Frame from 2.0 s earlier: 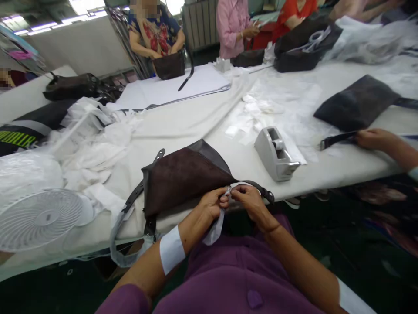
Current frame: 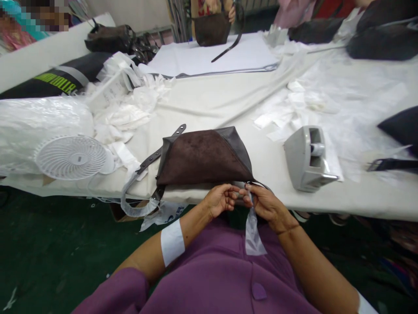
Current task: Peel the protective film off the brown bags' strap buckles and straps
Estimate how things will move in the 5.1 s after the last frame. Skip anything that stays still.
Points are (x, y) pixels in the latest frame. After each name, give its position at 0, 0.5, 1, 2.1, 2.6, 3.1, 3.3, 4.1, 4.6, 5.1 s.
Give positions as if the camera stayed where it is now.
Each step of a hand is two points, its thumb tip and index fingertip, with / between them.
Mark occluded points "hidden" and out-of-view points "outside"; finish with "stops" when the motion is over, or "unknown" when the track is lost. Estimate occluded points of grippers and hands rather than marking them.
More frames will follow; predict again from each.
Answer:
brown suede bag with studded strap: (204, 158) (204, 158) (205, 158) (212, 154) (215, 150) (210, 143) (207, 141) (209, 147) (209, 163) (216, 164)
small clear plastic sleeve: (253, 229) (246, 227) (234, 218) (266, 235) (280, 237) hidden hidden hidden (267, 235) (262, 231)
left hand: (232, 187)/(239, 191) (237, 194)/(236, 195) (240, 195)/(232, 190) (247, 181)/(247, 182) (273, 181)/(273, 183) (274, 174)/(277, 180) (271, 172)/(280, 176) (296, 177)/(313, 172) (297, 170)/(306, 173) (256, 203)/(255, 202)
right hand: (244, 187)/(245, 188) (244, 184)/(244, 188) (242, 183)/(242, 186) (254, 189)/(253, 193) (264, 189)/(262, 195) (270, 189)/(272, 192) (270, 187)/(272, 190) (268, 188)/(267, 193) (265, 196)/(273, 205) (264, 201)/(267, 207)

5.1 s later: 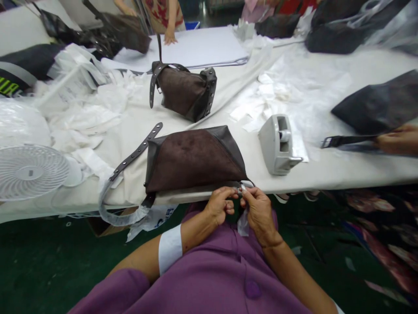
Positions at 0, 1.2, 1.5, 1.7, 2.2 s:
brown suede bag with studded strap: (195, 160) (200, 160) (202, 160) stops
small clear plastic sleeve: (243, 218) (248, 212) (251, 215) stops
left hand: (236, 192)/(235, 192) (240, 189)/(233, 191) (246, 182)/(243, 185) (237, 186)/(236, 185) (244, 188)/(236, 191)

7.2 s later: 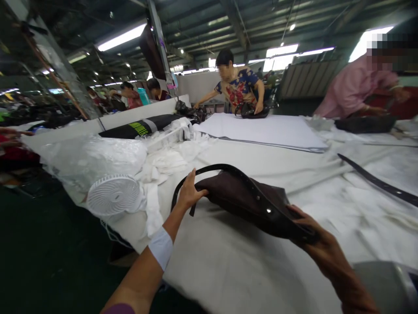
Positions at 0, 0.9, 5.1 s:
brown suede bag with studded strap: (248, 204) (283, 247) (263, 288)
left hand: (209, 192)/(197, 170) (222, 257)/(231, 235) unknown
right hand: (289, 230)/(291, 218) (241, 280)/(236, 284) unknown

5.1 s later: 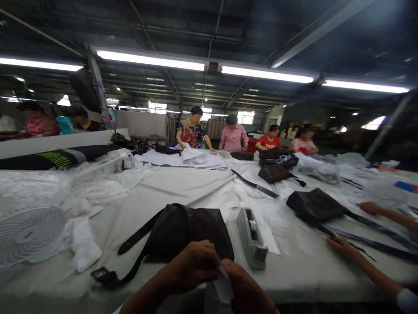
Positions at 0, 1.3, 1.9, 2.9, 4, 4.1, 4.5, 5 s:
brown suede bag with studded strap: (188, 232) (188, 232) (188, 232) (188, 232) (188, 232) (188, 232) (191, 236) (194, 223)
small clear plastic sleeve: (220, 291) (212, 273) (215, 265) (216, 267) (205, 310) outside outside (197, 292)
left hand: (221, 278)/(225, 278) (217, 250)/(216, 248) (214, 246)/(212, 249) (218, 250)/(215, 263) (196, 278)/(194, 283) (181, 279)/(183, 284) (157, 260)/(154, 260) (180, 255)/(178, 257)
right hand: (217, 290)/(213, 292) (225, 255)/(217, 249) (221, 252)/(217, 255) (221, 255)/(215, 255) (201, 287)/(198, 292) (199, 289)/(196, 295) (184, 282)/(182, 289) (199, 272)/(198, 276)

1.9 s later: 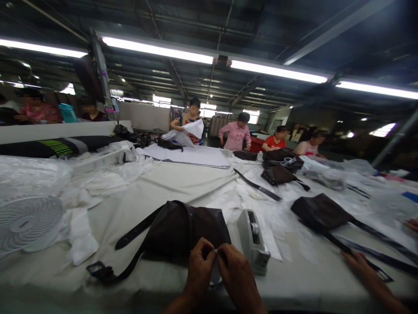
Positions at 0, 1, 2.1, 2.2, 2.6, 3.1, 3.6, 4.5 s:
brown suede bag with studded strap: (185, 230) (185, 230) (185, 230) (185, 230) (191, 236) (195, 223) (194, 223) (192, 225)
small clear plastic sleeve: (216, 270) (216, 272) outside outside outside (195, 296) (187, 298) (181, 294)
left hand: (215, 250)/(213, 253) (219, 254)/(215, 267) (194, 281)/(192, 286) (179, 281)/(180, 287) (155, 259)/(152, 259) (178, 256)/(176, 257) (181, 263)/(177, 264) (176, 273)/(176, 272)
right hand: (222, 257)/(218, 259) (222, 259)/(216, 259) (200, 293)/(197, 297) (198, 295)/(194, 300) (181, 285)/(179, 291) (198, 274)/(197, 278) (193, 286)/(190, 291) (180, 273)/(177, 277)

